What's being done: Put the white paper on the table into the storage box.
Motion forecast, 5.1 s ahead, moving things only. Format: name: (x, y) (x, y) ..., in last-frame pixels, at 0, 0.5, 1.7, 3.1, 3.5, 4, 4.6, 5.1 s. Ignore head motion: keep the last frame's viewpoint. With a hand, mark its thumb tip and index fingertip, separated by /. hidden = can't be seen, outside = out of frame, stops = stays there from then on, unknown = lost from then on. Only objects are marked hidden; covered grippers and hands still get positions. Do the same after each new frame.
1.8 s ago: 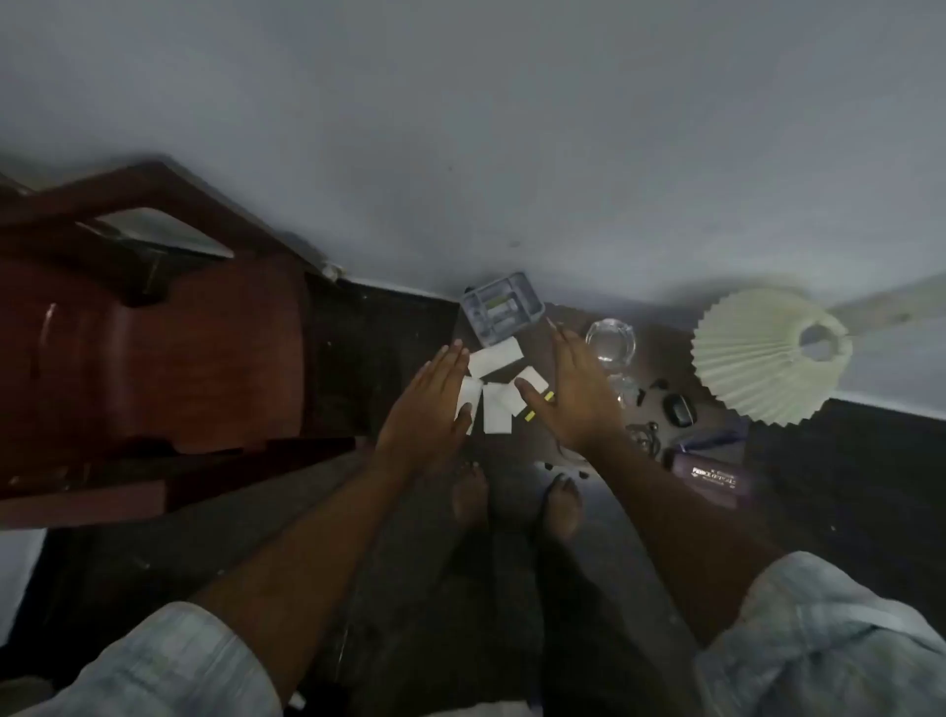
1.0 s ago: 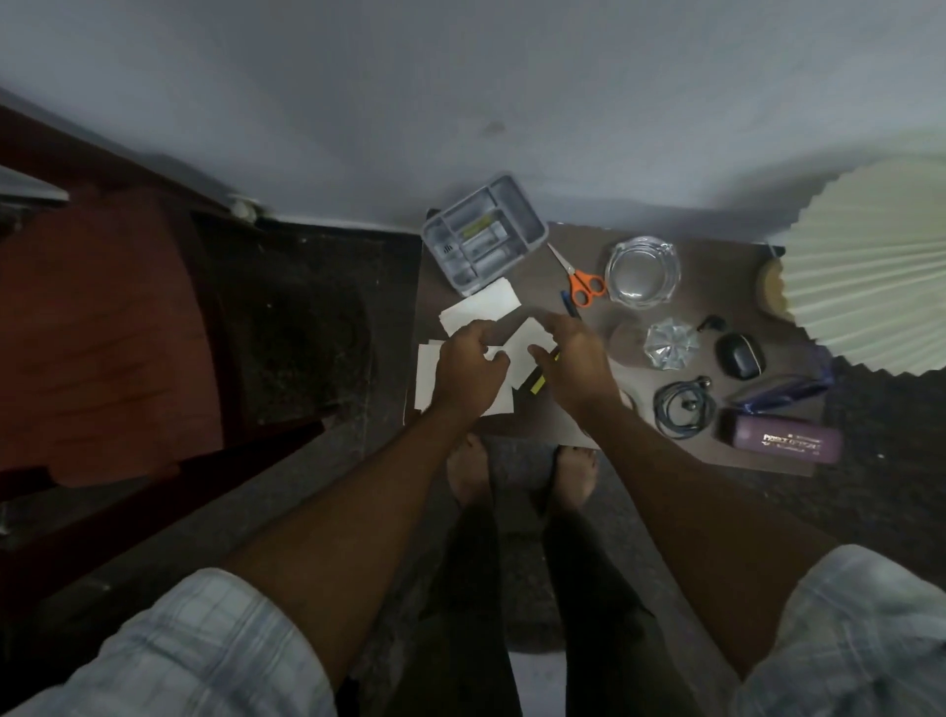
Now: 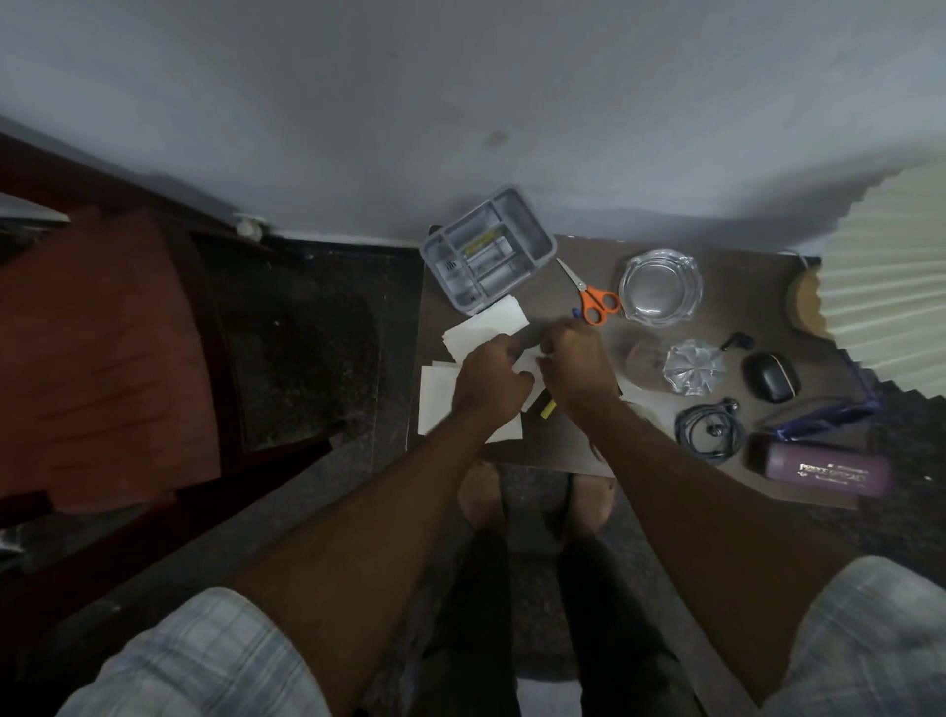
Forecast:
white folded paper: (529, 368) (535, 368) (517, 371) (504, 285) (485, 215) (475, 213) (462, 232) (463, 223)
left hand: (528, 371)/(519, 353) (527, 367)/(518, 355) (510, 369)/(506, 361) (480, 287)/(472, 279) (448, 286)/(437, 272) (452, 305)/(441, 291) (449, 324)/(441, 312) (450, 337)/(446, 324)
right hand: (550, 351)/(547, 345) (548, 360)/(548, 332) (528, 368)/(523, 376) (526, 284)/(534, 279) (511, 199)/(502, 194) (510, 193)/(490, 197) (477, 228)/(461, 216) (490, 240)/(474, 212)

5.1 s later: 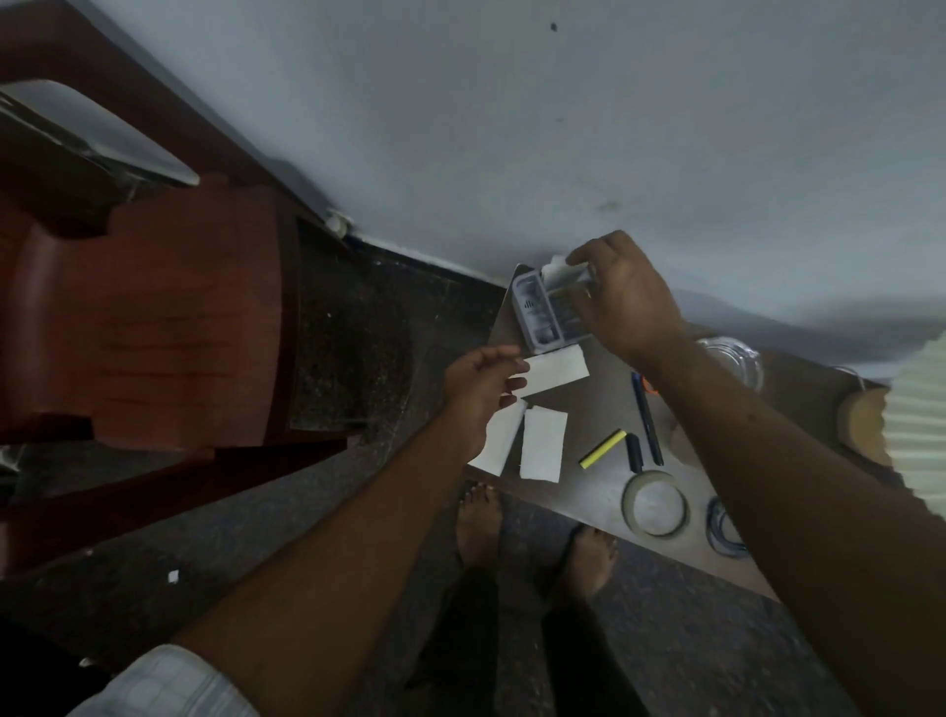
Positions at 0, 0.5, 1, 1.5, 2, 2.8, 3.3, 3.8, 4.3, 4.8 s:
white folded paper: (542, 444) (542, 444) (549, 441) (548, 438) (544, 442) (555, 443) (577, 418) (591, 388) (587, 324) (585, 285)
left hand: (523, 370)/(520, 356) (536, 422)/(535, 410) (543, 443)/(527, 425) (542, 440)/(530, 424) (540, 439)/(530, 426) (540, 429)/(538, 413) (568, 410)/(565, 408) (579, 379)/(582, 383) (563, 340)/(560, 334) (547, 330)/(542, 316)
right hand: (586, 292)/(576, 263) (591, 383)/(592, 369) (558, 446)/(572, 435) (546, 442)/(569, 409) (542, 438)/(564, 419) (560, 435)/(564, 420) (590, 407)/(591, 387) (602, 373)/(598, 358) (619, 308)/(616, 306) (614, 269)/(606, 268)

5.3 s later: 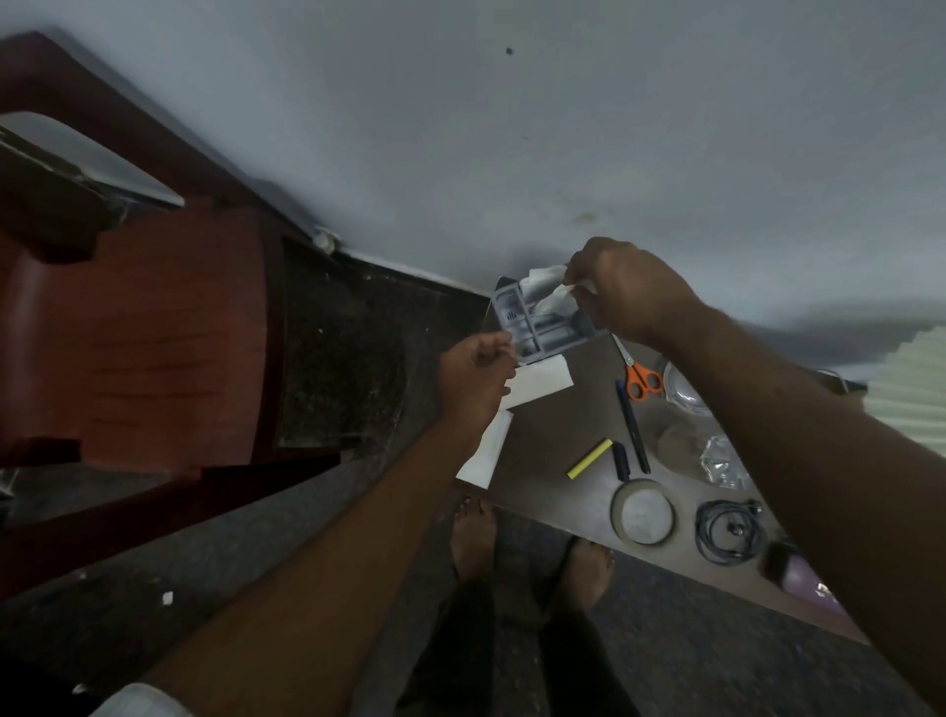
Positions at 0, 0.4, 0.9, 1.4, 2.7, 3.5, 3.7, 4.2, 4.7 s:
white folded paper: (538, 380) (538, 380) (538, 380) (538, 380) (533, 386) (546, 386) (556, 389) (587, 407) (622, 353)
left hand: (509, 354)/(509, 341) (499, 362)/(502, 352) (496, 371)/(497, 358) (495, 389)/(498, 378) (504, 399)/(507, 385) (517, 397)/(509, 375) (543, 400)/(523, 374) (570, 413)/(566, 393) (596, 363)/(587, 343)
right hand: (585, 287)/(571, 278) (565, 300)/(552, 292) (563, 296)/(549, 269) (572, 297)/(576, 292) (548, 385)/(557, 381) (568, 390)/(573, 368) (581, 394)/(573, 376) (607, 403)/(603, 390) (654, 345)/(656, 343)

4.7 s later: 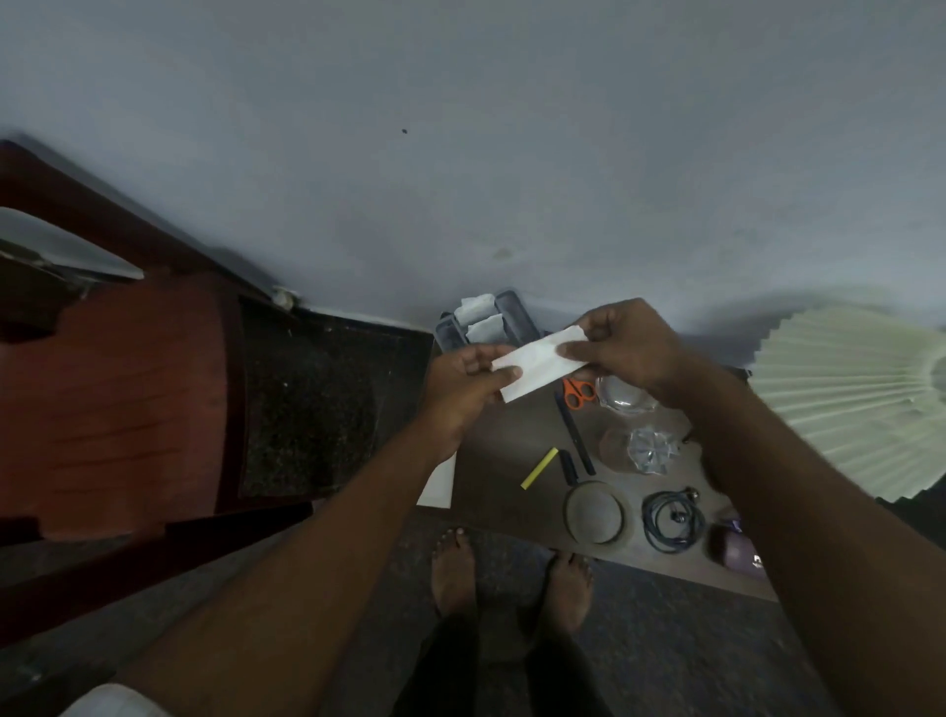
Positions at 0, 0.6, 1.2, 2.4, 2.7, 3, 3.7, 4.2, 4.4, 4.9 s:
white folded paper: (540, 362) (534, 298) (519, 309) (528, 323) stops
white folded paper: (439, 483) (439, 483) (439, 483) (439, 483) (439, 483) (439, 483) (425, 465) (409, 461) (405, 459) (397, 458)
left hand: (517, 373)/(510, 358) (477, 370)/(471, 358) (461, 388)/(460, 377) (433, 441)/(435, 432) (429, 464)/(436, 452) (421, 457)/(427, 448) (410, 457)/(403, 446) (399, 452)/(397, 447) stops
right hand: (564, 352)/(566, 350) (565, 280)/(558, 282) (529, 305)/(532, 303) (521, 338)/(542, 315) (523, 358)/(537, 346) (493, 411)/(507, 405) (446, 456)/(460, 456) (428, 450)/(441, 446) (425, 450)/(436, 445) (421, 452)/(429, 449)

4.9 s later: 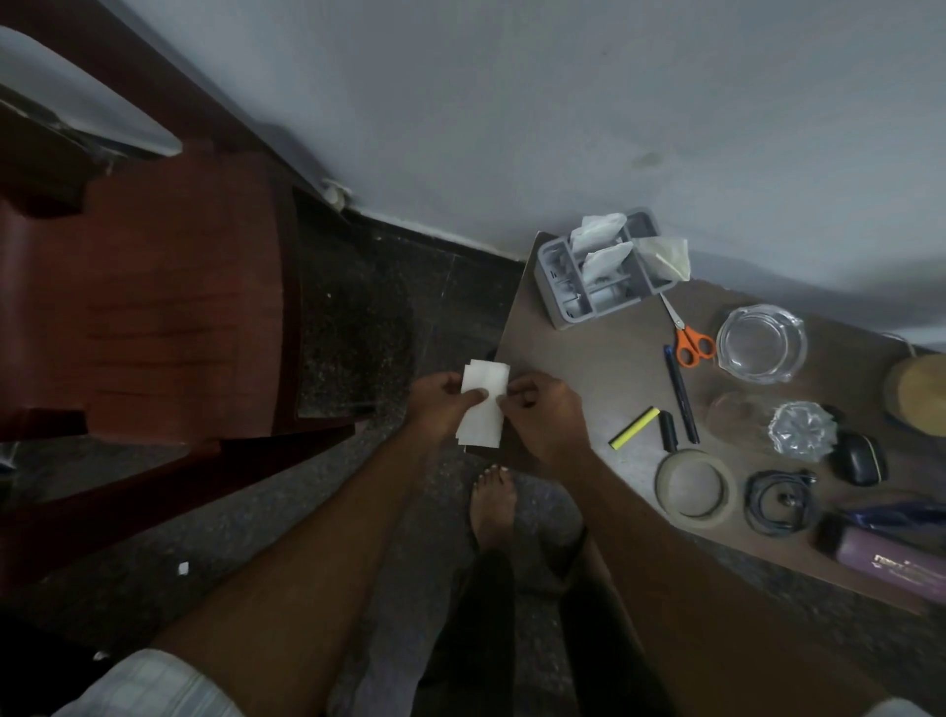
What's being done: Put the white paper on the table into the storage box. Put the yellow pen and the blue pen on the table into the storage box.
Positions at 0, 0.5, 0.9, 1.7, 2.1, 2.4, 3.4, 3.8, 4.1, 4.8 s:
white folded paper: (482, 404) (520, 384) (586, 318) (596, 263) (589, 257) (582, 258) (551, 265) (555, 271) stops
left hand: (483, 393)/(469, 383) (522, 374)/(520, 365) (588, 313)/(586, 300) (576, 294)/(573, 289) (552, 296)/(551, 285) (557, 286)/(553, 274) (532, 299)/(538, 286) (554, 311)/(562, 299) (591, 343)/(602, 329) (609, 442)/(622, 436)
right hand: (502, 397)/(509, 393) (532, 374)/(534, 366) (589, 339)/(591, 344) (633, 244)/(639, 243) (628, 239)/(625, 236) (615, 249)/(611, 239) (546, 262)/(566, 265) (580, 261)/(595, 263) (639, 302)/(648, 311) (669, 434)/(671, 431)

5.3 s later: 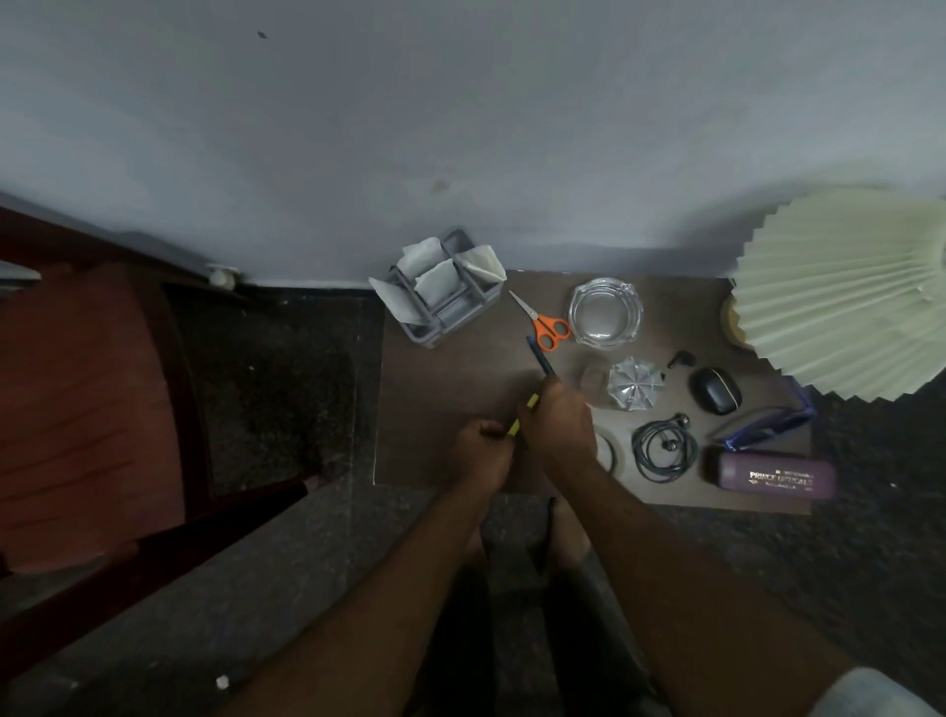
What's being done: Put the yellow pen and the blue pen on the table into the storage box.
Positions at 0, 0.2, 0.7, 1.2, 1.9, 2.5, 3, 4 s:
yellow pen: (522, 415) (521, 421) (504, 388) (471, 311) (456, 301) (457, 298) (466, 299) (466, 299)
left hand: (519, 436)/(511, 435) (521, 440)/(514, 439) (497, 414)/(508, 409) (457, 338)/(456, 330) (464, 373)/(467, 362) (468, 378)/(472, 369) (504, 394)/(509, 385) (512, 400)/(520, 397)
right hand: (526, 402)/(540, 396) (529, 400)/(540, 393) (507, 370)/(517, 369) (481, 299)/(482, 292) (458, 298)/(461, 293) (458, 300)/(459, 285) (522, 371)/(525, 366) (553, 369)/(548, 349)

